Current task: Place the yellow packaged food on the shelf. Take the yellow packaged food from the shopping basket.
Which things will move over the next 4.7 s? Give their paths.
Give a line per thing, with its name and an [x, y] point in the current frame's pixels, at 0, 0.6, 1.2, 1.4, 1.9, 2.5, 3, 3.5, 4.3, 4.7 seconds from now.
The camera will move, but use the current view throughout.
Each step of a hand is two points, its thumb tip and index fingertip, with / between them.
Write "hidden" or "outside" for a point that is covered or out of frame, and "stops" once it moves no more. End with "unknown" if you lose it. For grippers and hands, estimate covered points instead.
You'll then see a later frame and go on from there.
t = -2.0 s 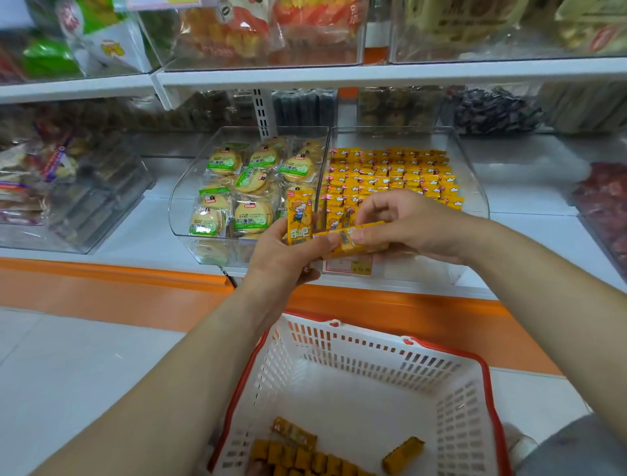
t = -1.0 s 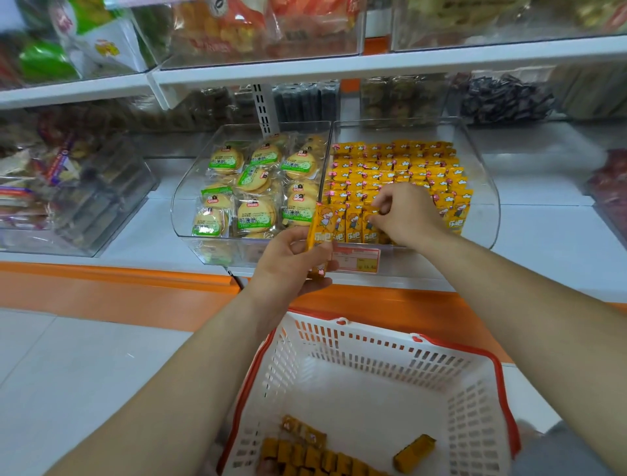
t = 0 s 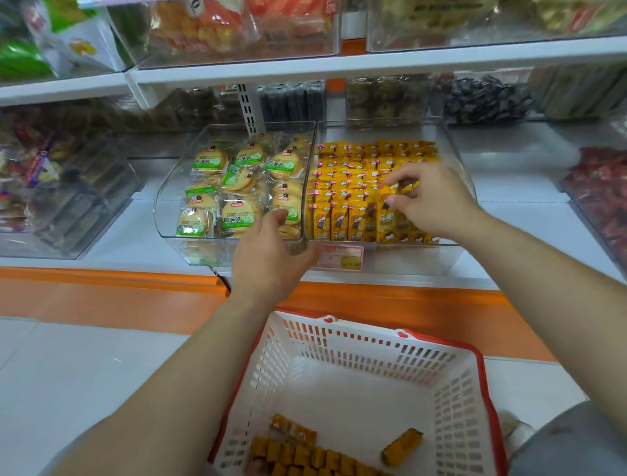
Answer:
yellow snack packet: [387, 215] [374, 223] [374, 219] [374, 219] [374, 219] [374, 219] [374, 219] [374, 219] hidden hidden
yellow snack packet: [402, 447] [402, 447] [402, 447] [402, 447] [390, 456] [398, 440] [382, 422] [388, 375] [455, 289] [429, 230]
bunch of yellow snack packets: hidden hidden hidden hidden outside [359, 438] [354, 418] [346, 361] [340, 272] [323, 246]
yellow snack packet: hidden hidden hidden hidden hidden hidden hidden hidden [369, 273] [350, 246]
left hand: [320, 241]/[285, 213] [321, 247]/[299, 229] [350, 386]/[345, 376] [353, 436]/[344, 423] outside/[370, 463] [373, 424]/[364, 418] [363, 429]/[353, 390] [375, 370]/[360, 343] [386, 289]/[358, 241] [358, 254]/[337, 218]
right hand: [385, 196]/[382, 182] [372, 219]/[375, 202] [373, 400]/[373, 389] [386, 436]/[378, 418] [389, 466]/[395, 467] [387, 439]/[400, 444] [369, 416]/[370, 406] [366, 353]/[363, 348] [423, 245]/[401, 260] [413, 229]/[418, 208]

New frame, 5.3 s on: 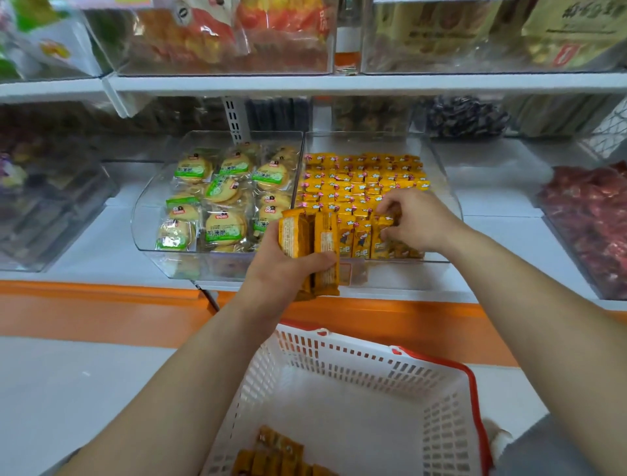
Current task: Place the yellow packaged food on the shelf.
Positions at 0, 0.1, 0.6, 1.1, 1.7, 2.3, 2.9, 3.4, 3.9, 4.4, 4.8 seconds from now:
bunch of yellow snack packets: [300, 250] [297, 249] [300, 255] [319, 272] [321, 265] [305, 254] [315, 268] [318, 266] [328, 280] stops
yellow snack packet: [326, 252] [323, 251] [328, 258] [365, 255] [359, 262] [396, 249] [400, 244] stops
yellow snack packet: hidden hidden hidden hidden hidden hidden [333, 268] [339, 267] [366, 263] [369, 269] [375, 261]
left hand: [334, 256]/[312, 224] [330, 256]/[309, 223] [339, 260]/[314, 227] [357, 275]/[336, 241] [361, 271]/[335, 233] [328, 251]/[318, 225] [338, 265]/[330, 248] [344, 265]/[340, 249] [354, 267]/[355, 256] [368, 272]/[356, 260] [357, 268]/[354, 261]
right hand: [379, 236]/[377, 215] [373, 242]/[374, 221] [358, 214]/[357, 211] [376, 248]/[359, 219] [361, 226]/[358, 213] [376, 239]/[367, 206] [394, 242]/[394, 225] [385, 217]/[389, 210] [381, 237]/[370, 222] [359, 236]/[363, 231] [376, 236]/[367, 220]

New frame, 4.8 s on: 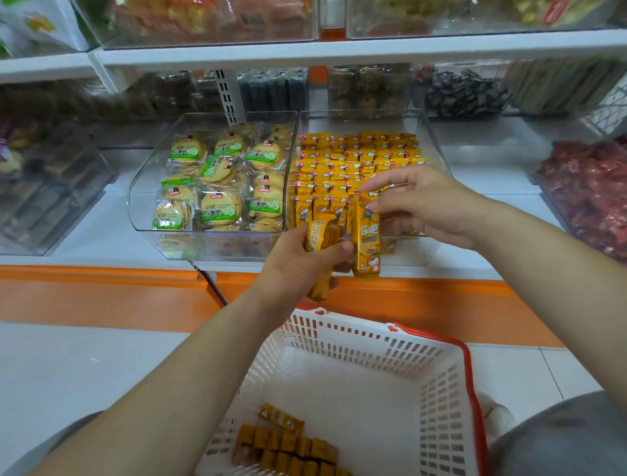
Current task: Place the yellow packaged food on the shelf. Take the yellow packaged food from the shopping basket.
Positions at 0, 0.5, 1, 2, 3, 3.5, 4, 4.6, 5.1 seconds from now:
bunch of yellow snack packets: [320, 253] [321, 262] [319, 255] [345, 231] [423, 197] [412, 208] [411, 211] hidden hidden
yellow snack packet: [366, 234] [426, 202] [420, 208] hidden hidden hidden hidden hidden hidden
left hand: [349, 241]/[347, 235] [340, 237]/[339, 240] [335, 233]/[333, 230] [349, 237]/[346, 220] [397, 215]/[396, 180] [391, 212]/[388, 192] [385, 214]/[381, 200] [312, 418]/[302, 399] [317, 457]/[309, 429]
right hand: [367, 209]/[359, 193] [427, 194]/[424, 177] [430, 195]/[424, 180] [349, 211]/[358, 220] [420, 187]/[425, 166] [407, 196]/[409, 180] [405, 204]/[404, 193] [336, 425]/[341, 412] outside/[315, 443]

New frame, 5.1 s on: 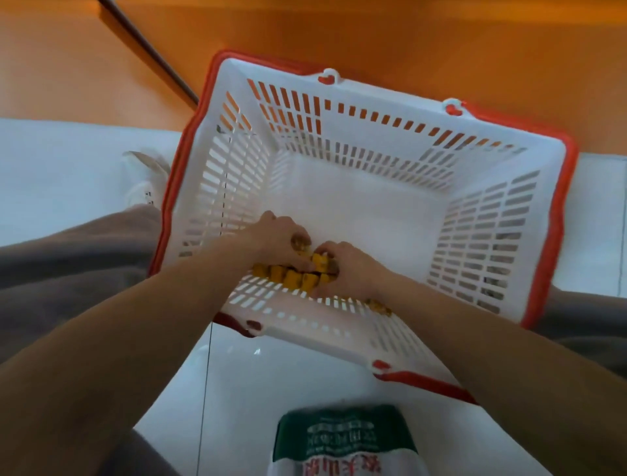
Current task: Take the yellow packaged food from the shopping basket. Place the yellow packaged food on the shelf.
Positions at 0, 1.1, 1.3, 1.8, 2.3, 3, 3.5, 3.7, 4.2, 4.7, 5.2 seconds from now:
yellow snack packet: hidden [364, 230] [369, 225] [391, 190] [449, 75] hidden outside outside outside hidden hidden
yellow snack packet: hidden [341, 260] [346, 264] [354, 233] [382, 199] hidden hidden outside hidden hidden hidden
bunch of yellow snack packets: [302, 243] [328, 236] [328, 225] [343, 207] [377, 116] hidden hidden outside hidden hidden hidden
left hand: [316, 268]/[308, 241] [324, 248]/[312, 236] [320, 239]/[315, 223] [343, 225]/[357, 212] [419, 171]/[387, 76] unknown
right hand: [310, 294]/[314, 254] [343, 231]/[366, 222] [349, 231]/[362, 221] [369, 190]/[368, 195] [453, 31]/[417, 79] unknown

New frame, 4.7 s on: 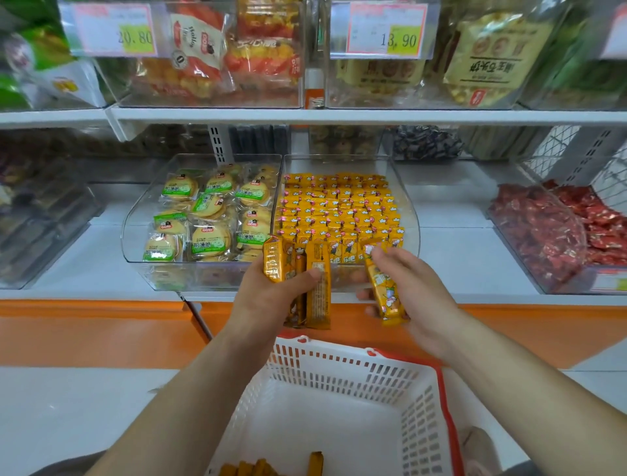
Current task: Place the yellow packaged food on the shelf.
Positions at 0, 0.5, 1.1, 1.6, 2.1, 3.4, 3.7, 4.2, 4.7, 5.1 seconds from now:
yellow snack packet: [383, 282] [415, 222] [393, 264] hidden hidden hidden [394, 275] stops
yellow snack packet: [317, 285] [315, 271] [330, 282] [337, 287] [351, 265] [352, 262] [395, 223] [384, 246] [378, 276] [378, 276]
yellow snack packet: hidden hidden hidden hidden [335, 303] [320, 278] [323, 287] [329, 297] [329, 296] [348, 276]
bunch of yellow snack packets: [283, 275] [283, 265] [302, 274] [305, 279] [310, 284] [293, 274] [297, 280] [304, 289] [304, 290] [314, 288]
left hand: [323, 269]/[310, 253] [321, 256]/[307, 243] [334, 270]/[319, 252] [342, 276]/[329, 255] [345, 284]/[338, 272] [321, 261]/[313, 248] [320, 266]/[322, 260] [329, 276]/[325, 269] [330, 276]/[331, 272] [340, 277]/[339, 270]
right hand: [372, 247]/[361, 255] [406, 231]/[417, 206] [395, 253]/[385, 239] [341, 250]/[333, 249] [359, 244]/[343, 225] [346, 274]/[340, 230] [387, 219]/[397, 195] [383, 237]/[386, 222] [359, 239]/[356, 238] [345, 249]/[340, 240]

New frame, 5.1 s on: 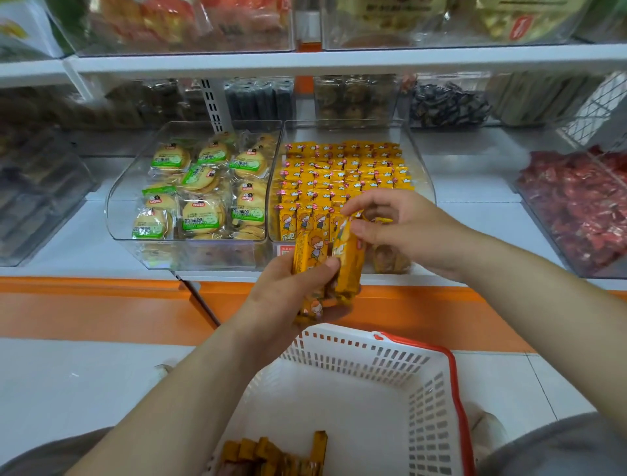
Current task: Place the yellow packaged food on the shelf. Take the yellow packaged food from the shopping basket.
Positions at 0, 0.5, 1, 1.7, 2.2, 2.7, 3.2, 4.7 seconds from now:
yellow snack packet: [348, 257] [346, 252] [374, 221] [370, 242] [366, 249] [361, 257] stops
bunch of yellow snack packets: [310, 270] [306, 271] [307, 268] [305, 267] [320, 270] [347, 203] [358, 222] hidden
left hand: [339, 259]/[340, 250] [340, 260]/[335, 246] [324, 252]/[319, 245] [320, 255]/[314, 247] [337, 258]/[329, 245] [335, 251]/[319, 232] [329, 226]/[329, 207] [301, 403]/[297, 386]
right hand: [347, 226]/[341, 215] [353, 218]/[352, 205] [373, 212]/[370, 191] [371, 223]/[371, 229] [318, 238]/[308, 229] [353, 190]/[353, 169] [354, 229]/[344, 204] [335, 411]/[335, 391]

